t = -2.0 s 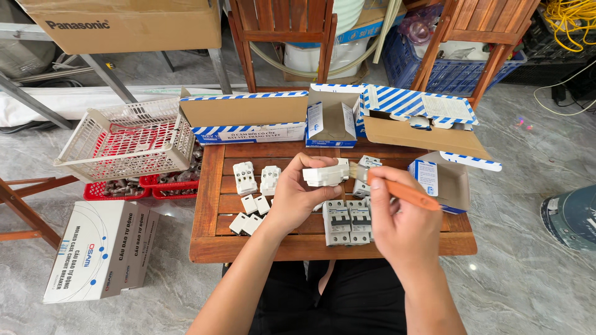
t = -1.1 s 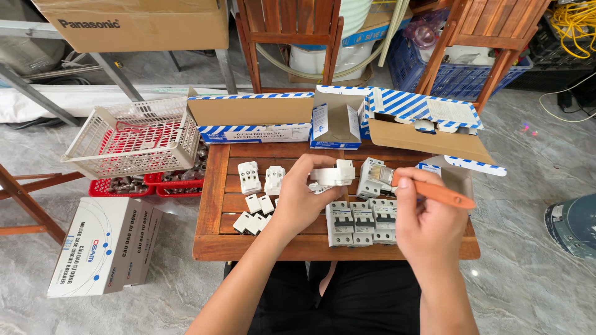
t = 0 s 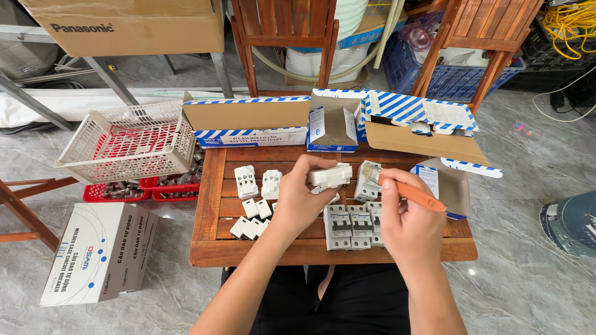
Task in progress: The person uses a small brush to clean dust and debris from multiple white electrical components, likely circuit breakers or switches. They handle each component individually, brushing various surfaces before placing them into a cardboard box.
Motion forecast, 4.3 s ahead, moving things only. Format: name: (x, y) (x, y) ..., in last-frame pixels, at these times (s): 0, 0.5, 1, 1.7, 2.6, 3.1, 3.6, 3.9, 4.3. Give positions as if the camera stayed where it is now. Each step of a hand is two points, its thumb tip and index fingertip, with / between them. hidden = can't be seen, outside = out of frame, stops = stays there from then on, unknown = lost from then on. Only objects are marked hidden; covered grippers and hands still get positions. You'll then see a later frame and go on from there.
small brush with orange handle: (402, 188) (401, 192) (406, 192) (360, 211) (403, 199) (395, 198) (397, 198) (365, 221) (390, 213)
white socket module: (331, 177) (329, 178) (330, 181) (334, 179) (333, 181) (331, 186) (329, 186) (338, 188) (326, 184)
left hand: (336, 189)/(330, 168) (338, 190)/(328, 173) (340, 192)/(330, 174) (339, 188)/(345, 168) (343, 193)/(335, 173) (340, 197)/(338, 173) (338, 196)/(336, 175) (341, 197)/(343, 177) (335, 196)/(326, 178)
right hand: (391, 182)/(381, 177) (389, 184)/(382, 180) (394, 187)/(385, 180) (346, 208)/(336, 199) (388, 192)/(380, 183) (378, 192)/(366, 185) (382, 193)/(370, 185) (344, 218)/(334, 206) (374, 208)/(365, 198)

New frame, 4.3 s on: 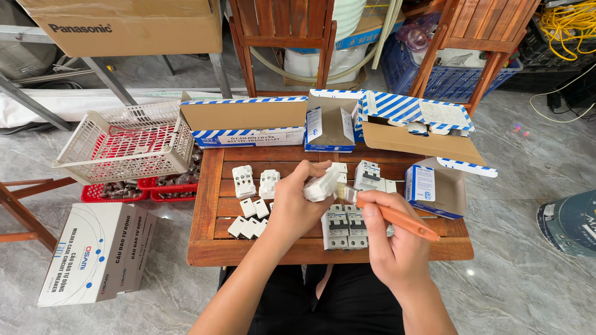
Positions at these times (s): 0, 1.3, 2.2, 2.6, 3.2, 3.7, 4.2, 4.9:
small brush with orange handle: (386, 213) (376, 194) (279, 129) (280, 80) (253, 99) (238, 91) (233, 101) (241, 88)
white socket module: (322, 184) (316, 172) (253, 116) (254, 93) (234, 121) (223, 102) (228, 113) (222, 112)
left hand: (332, 197)/(323, 179) (313, 163)/(322, 167) (238, 94)/(264, 126) (206, 126)/(206, 116) (211, 146)/(206, 136) (217, 152)/(207, 142) (209, 147)/(200, 139) (214, 141)/(204, 132)
right hand: (370, 208)/(361, 198) (342, 197)/(344, 177) (260, 128)/(245, 107) (255, 84)/(259, 78) (236, 105)/(238, 107) (225, 94)/(229, 89) (228, 108)/(231, 98) (232, 94)/(250, 104)

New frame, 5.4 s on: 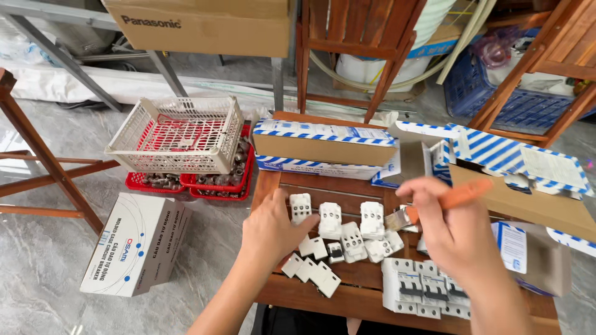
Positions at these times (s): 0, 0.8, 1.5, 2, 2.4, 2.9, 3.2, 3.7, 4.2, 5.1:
small brush with orange handle: (440, 203) (488, 298) (521, 303) (513, 309) (524, 313) (519, 310) outside (491, 314) (485, 325) (549, 334)
white socket module: (301, 208) (382, 238) (419, 260) (415, 263) (421, 268) (416, 259) (427, 264) (421, 265) (423, 259) (426, 269)
left hand: (316, 217)/(286, 206) (377, 252)/(376, 225) (416, 272)/(418, 245) (413, 273)/(417, 247) (418, 277)/(422, 253) (414, 272)/(413, 244) (413, 274)/(425, 252) (414, 273)/(419, 250) (415, 275)/(416, 244) (425, 276)/(438, 249)
right hand: (421, 190)/(400, 199) (463, 291)/(453, 275) (495, 291)/(484, 276) (484, 294)/(475, 275) (494, 297)/(483, 283) (498, 295)/(488, 283) (434, 317)/(430, 302) (465, 301)/(449, 283) (458, 311)/(445, 293) (519, 313)/(504, 299)

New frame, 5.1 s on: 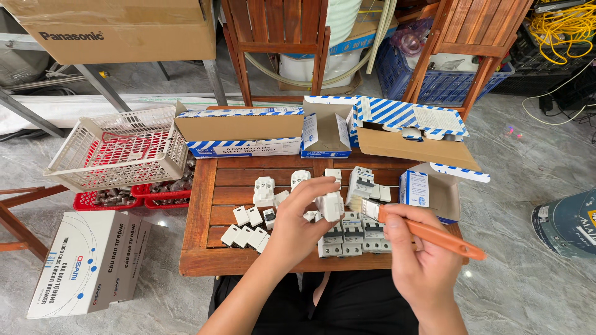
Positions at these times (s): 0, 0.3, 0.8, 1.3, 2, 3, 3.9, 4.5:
small brush with orange handle: (414, 228) (369, 245) (372, 236) (389, 218) (374, 191) (343, 199) (346, 200) (378, 186)
white socket module: (331, 205) (332, 204) (329, 196) (327, 186) (333, 172) (334, 170) (326, 169) (329, 167)
left hand: (338, 216)/(339, 188) (325, 217)/(336, 187) (333, 211)/(333, 182) (327, 205)/(331, 174) (342, 185)/(331, 159) (338, 186)/(330, 159) (335, 182)/(321, 156) (341, 183)/(327, 152)
right hand: (393, 218)/(386, 212) (345, 236)/(341, 227) (353, 227)/(349, 218) (371, 212)/(362, 203) (356, 180)/(351, 177) (323, 190)/(320, 186) (327, 192)/(324, 186) (356, 175)/(352, 171)

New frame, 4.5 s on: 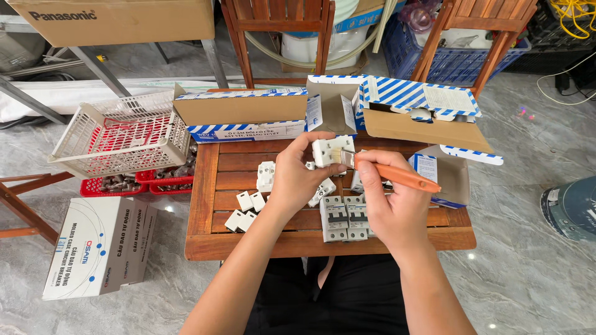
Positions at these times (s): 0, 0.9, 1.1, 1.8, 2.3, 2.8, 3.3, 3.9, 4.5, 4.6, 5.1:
small brush with orange handle: (385, 171) (405, 173) (383, 181) (392, 180) (381, 186) (373, 189) (344, 202) (404, 176) (347, 191) (370, 187) (394, 183)
left hand: (345, 169)/(331, 137) (333, 166)/(341, 138) (336, 164)/(343, 136) (338, 165)/(342, 138) (335, 168)/(339, 138) (333, 169)/(339, 143) (332, 173)/(342, 147) (344, 173)/(326, 140) (347, 173)/(340, 150) (341, 173)/(332, 150) (348, 173)/(338, 149)
right hand: (362, 161)/(358, 156) (379, 158)/(375, 155) (359, 169)/(357, 162) (374, 168)/(367, 168) (360, 172)/(357, 169) (351, 176)/(346, 172) (322, 189)/(319, 184) (383, 163)/(378, 159) (327, 183)/(325, 181) (345, 177)/(341, 172) (373, 170)/(368, 167)

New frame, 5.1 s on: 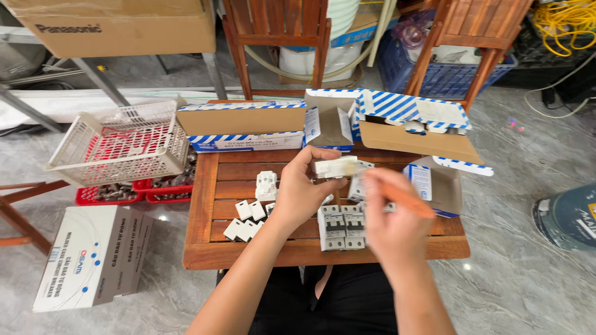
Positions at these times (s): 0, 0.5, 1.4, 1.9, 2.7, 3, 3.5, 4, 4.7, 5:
small brush with orange handle: (389, 191) (403, 188) (407, 193) (369, 205) (377, 207) (413, 190) (352, 206) (366, 205) (398, 190) (352, 205)
left hand: (345, 181)/(335, 158) (344, 182)/(333, 159) (346, 188)/(342, 160) (334, 189)/(338, 167) (334, 187)/(338, 164) (332, 184)/(333, 162) (331, 184)/(341, 163) (341, 183)/(341, 158) (337, 185)/(333, 159) (346, 186)/(336, 163)
right hand: (369, 178)/(365, 175) (382, 175)/(378, 171) (385, 178)/(380, 174) (351, 197)/(345, 189) (352, 192)/(349, 188) (394, 175)/(389, 172) (335, 198)/(332, 190) (339, 190)/(337, 185) (376, 179)/(373, 173) (332, 192)/(330, 187)

